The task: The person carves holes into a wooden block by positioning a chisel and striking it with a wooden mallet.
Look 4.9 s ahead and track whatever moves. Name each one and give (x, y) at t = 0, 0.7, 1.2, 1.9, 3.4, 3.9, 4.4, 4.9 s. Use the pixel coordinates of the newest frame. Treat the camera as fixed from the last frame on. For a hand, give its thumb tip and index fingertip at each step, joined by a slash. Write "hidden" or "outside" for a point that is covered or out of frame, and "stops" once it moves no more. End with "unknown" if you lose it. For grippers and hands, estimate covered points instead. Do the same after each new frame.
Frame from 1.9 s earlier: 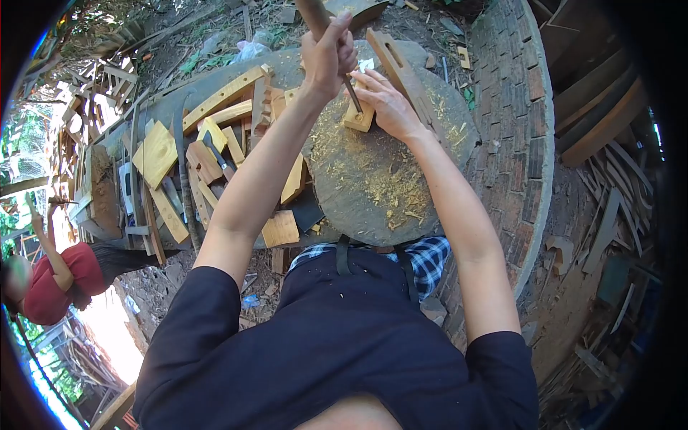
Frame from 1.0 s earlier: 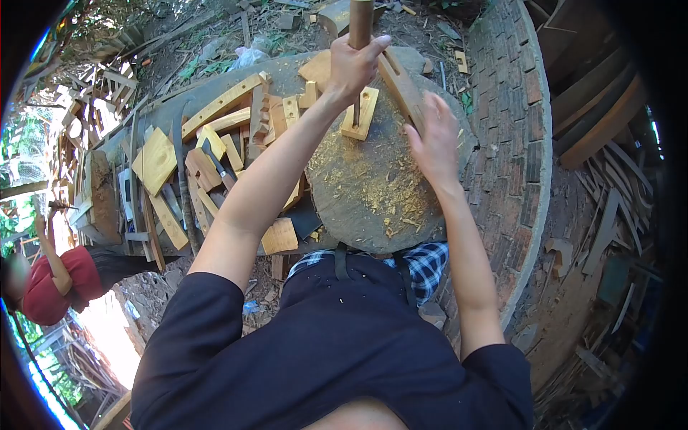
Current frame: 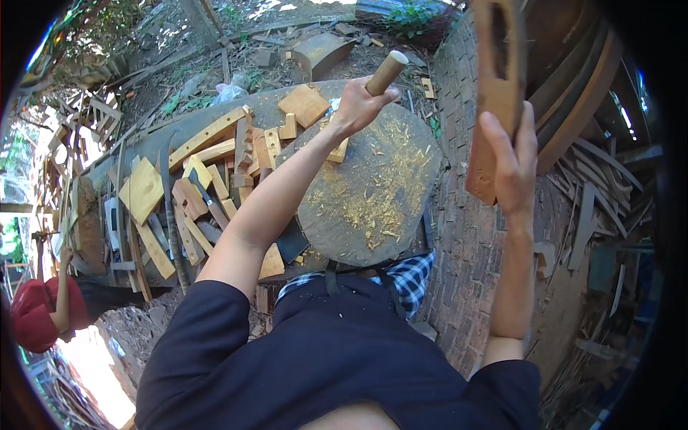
wooden-handled chisel: (377, 84) (380, 88) (380, 95) (240, 130) (285, 81) (317, 88) (321, 96) (333, 96)
small yellow wooden block with holes: (339, 146) (339, 146) (342, 148) (335, 142) (346, 162) stops
long slotted wooden beam (mallet): (500, 91) (443, 117) (399, 123) (399, 123) (399, 123) (406, 152) (378, 75) (392, 131)
left hand: (401, 95)/(383, 99) (402, 102)/(385, 103) (404, 111)/(387, 111) (259, 106)/(261, 129) (299, 68)/(299, 80) (335, 76)/(330, 83) (341, 83)/(336, 90) (358, 91)/(348, 105)
right hand: (488, 115)/(493, 99) (448, 171)/(461, 164) (355, 144)/(345, 114) (348, 135)/(331, 118) (386, 161)/(405, 128) (418, 187)/(421, 182) (424, 142)/(437, 119) (402, 190)/(423, 175)

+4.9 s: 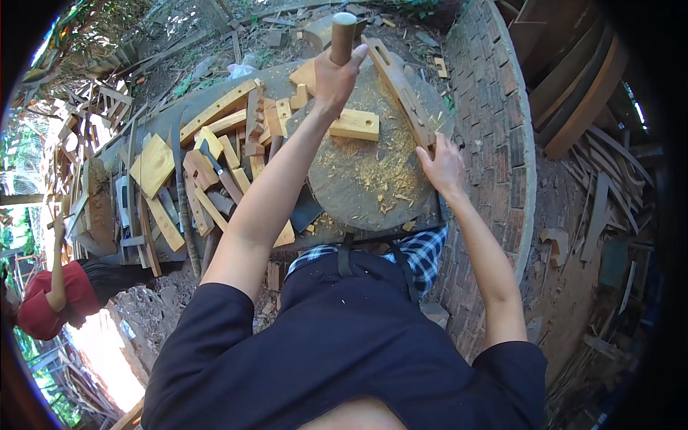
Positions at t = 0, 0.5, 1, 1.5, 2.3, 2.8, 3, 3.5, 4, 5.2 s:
wooden-handled chisel: (341, 54) (340, 58) (234, 101) (232, 80) (317, 38) (325, 39) (334, 44) (337, 48) (354, 58) (335, 44)
small yellow wooden block with holes: (355, 125) (351, 125) (349, 118) (339, 130) (342, 116) (346, 115) (350, 115) (331, 114) (331, 114) (346, 112)
long slotted wooden beam (mallet): (403, 95) (409, 105) (409, 105) (409, 105) (409, 105) (409, 105) (409, 105) (402, 95) (499, 9) (408, 106)
left hand: (366, 48)/(357, 62) (363, 47)/(356, 62) (237, 80)/(252, 93) (243, 57)/(250, 74) (338, 30)/(331, 42) (341, 31)/(341, 41) (351, 33)/(347, 47) (354, 37)/(350, 52) (375, 44)/(366, 60) (360, 38)/(353, 49)
right hand: (415, 153)/(435, 139) (339, 135)/(357, 109) (336, 133)/(374, 109) (361, 123)/(330, 105) (351, 134)/(354, 108) (352, 134)/(354, 108) (353, 137)/(353, 105) (425, 149)/(440, 133) (504, 22)/(500, 1) (343, 132)/(355, 106)

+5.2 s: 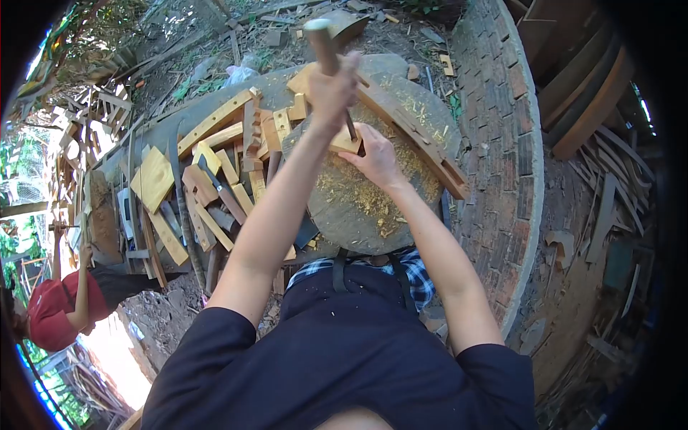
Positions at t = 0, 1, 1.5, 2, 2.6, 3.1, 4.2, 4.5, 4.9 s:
wooden-handled chisel: (328, 62) (253, 98) (268, 82) (317, 56) (340, 56) (320, 51) (323, 52) (327, 56) (339, 45)
small yellow wooden block with holes: (342, 140) (337, 149) (343, 163) (345, 160) (348, 157) (346, 146) stops
left hand: (357, 55)/(348, 67) (278, 77)/(276, 98) (286, 60)/(287, 83) (338, 45)/(337, 60) (365, 45)/(360, 64) (342, 40)/(342, 58) (344, 39)/(342, 58) (350, 43)/(347, 61) (357, 38)/(356, 51)
right hand: (342, 154)/(354, 126) (357, 154)/(346, 128) (356, 165)/(378, 137) unknown

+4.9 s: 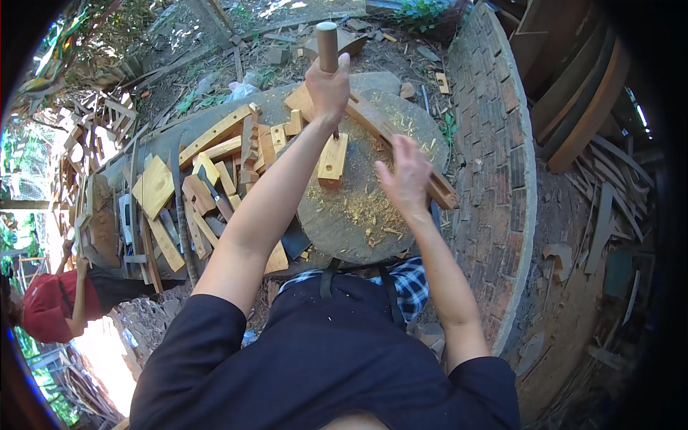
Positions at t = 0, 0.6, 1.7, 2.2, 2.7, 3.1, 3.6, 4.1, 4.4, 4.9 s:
wooden-handled chisel: (328, 62) (352, 60) (335, 58) (310, 65) (314, 67) (267, 73) (289, 78) (316, 81) (333, 79) (314, 91)
small yellow wooden block with holes: (333, 160) (333, 160) (333, 160) (336, 159) (328, 165) (324, 145) stops
long slotted wooden beam (mallet): (392, 140) (414, 152) (383, 144) stops
left hand: (345, 56)/(343, 68) (367, 59)/(359, 64) (351, 53)/(347, 66) (326, 64)/(324, 72) (335, 77)/(322, 84) (292, 60)/(284, 77) (312, 67)/(306, 82) (342, 79)/(332, 91) (359, 85)/(348, 93) (346, 89)/(336, 99)
right hand: (379, 165)/(397, 135) (425, 182)/(431, 174) (344, 179)/(374, 142) (332, 177)/(354, 142) (351, 180)/(332, 153) (349, 149)/(325, 126) (360, 170)/(349, 144) (335, 142)/(344, 111) (330, 155)/(347, 119) (323, 171)/(335, 120)

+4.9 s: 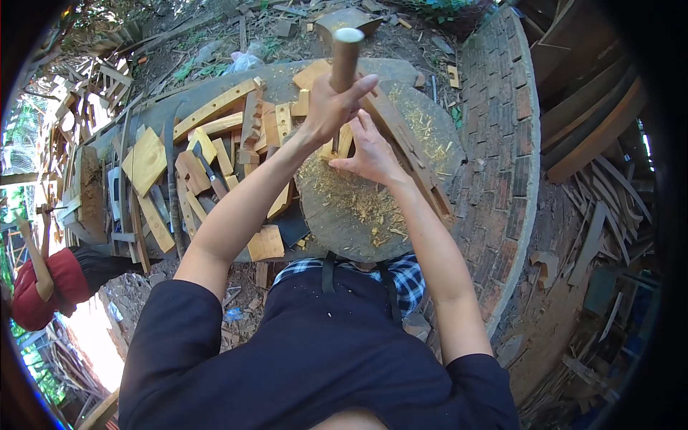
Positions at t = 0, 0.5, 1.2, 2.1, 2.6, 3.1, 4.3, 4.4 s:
wooden-handled chisel: (342, 80) (344, 80) (362, 88) (356, 65) (357, 55) (378, 67) (291, 79) (289, 79)
small yellow wooden block with holes: (341, 142) (341, 158) (341, 158) (341, 158) (341, 141) (338, 137) (364, 156) (364, 156)
long slotted wooden beam (mallet): (405, 143) (397, 135) hidden (416, 163) (429, 160) stops
left hand: (379, 84)/(364, 92) (370, 73)/(360, 90) (387, 84)/(371, 99) (381, 65)/(368, 78) (374, 58)/(364, 65) (401, 85)/(384, 85) (310, 60)/(309, 77) (307, 62)/(306, 78)
right hand: (334, 164)/(353, 110) (401, 164)/(422, 136) (588, 185)/(625, 146) (416, 159)/(434, 129) (339, 157)/(347, 99) (335, 162)/(348, 110) (351, 170)/(377, 147) (351, 169)/(378, 146)

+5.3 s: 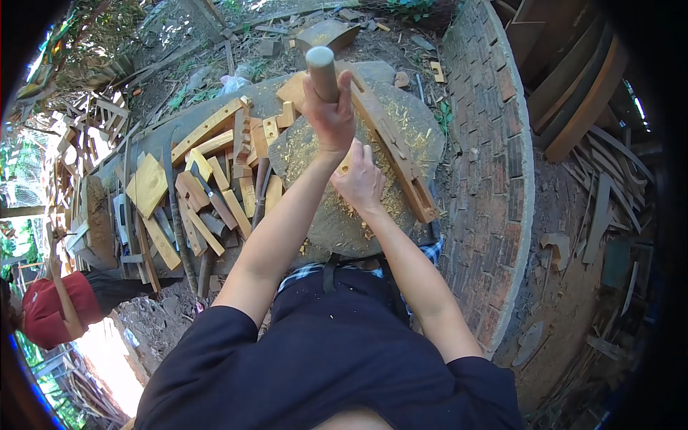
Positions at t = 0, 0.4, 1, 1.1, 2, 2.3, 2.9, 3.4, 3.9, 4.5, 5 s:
wooden-handled chisel: (327, 89) (317, 79) (322, 88) (324, 89) (281, 83) (265, 94) (222, 85) (271, 63) (357, 85) (282, 77) (300, 77)
small yellow wooden block with holes: (345, 160) (344, 164) (344, 164) (344, 164) (344, 164) (340, 152) (325, 137) (325, 137) (333, 143) (325, 138) (326, 138)
long slotted wooden beam (mallet): (392, 141) (392, 141) (396, 118) (431, 73) (380, 129) (380, 129) (380, 129) (380, 129) (380, 129) (380, 129) (383, 136)
left hand: (343, 71)/(326, 77) (326, 62)/(311, 69) (339, 70)/(323, 82) (342, 71)/(326, 83) (288, 65)/(285, 76) (269, 77)/(271, 87) (226, 66)/(239, 86) (288, 43)/(289, 71) (380, 85)/(368, 86) (308, 67)/(302, 78) (322, 67)/(316, 84)
right hand: (332, 166)/(355, 141) (354, 175)/(385, 138) (428, 182)/(432, 160) (453, 159)/(470, 114) (383, 172)/(408, 144) (333, 167)/(356, 149) (343, 146)/(323, 124) (344, 147)/(325, 121) (346, 146)/(333, 124) (331, 149)/(327, 117) (416, 197)/(433, 180)

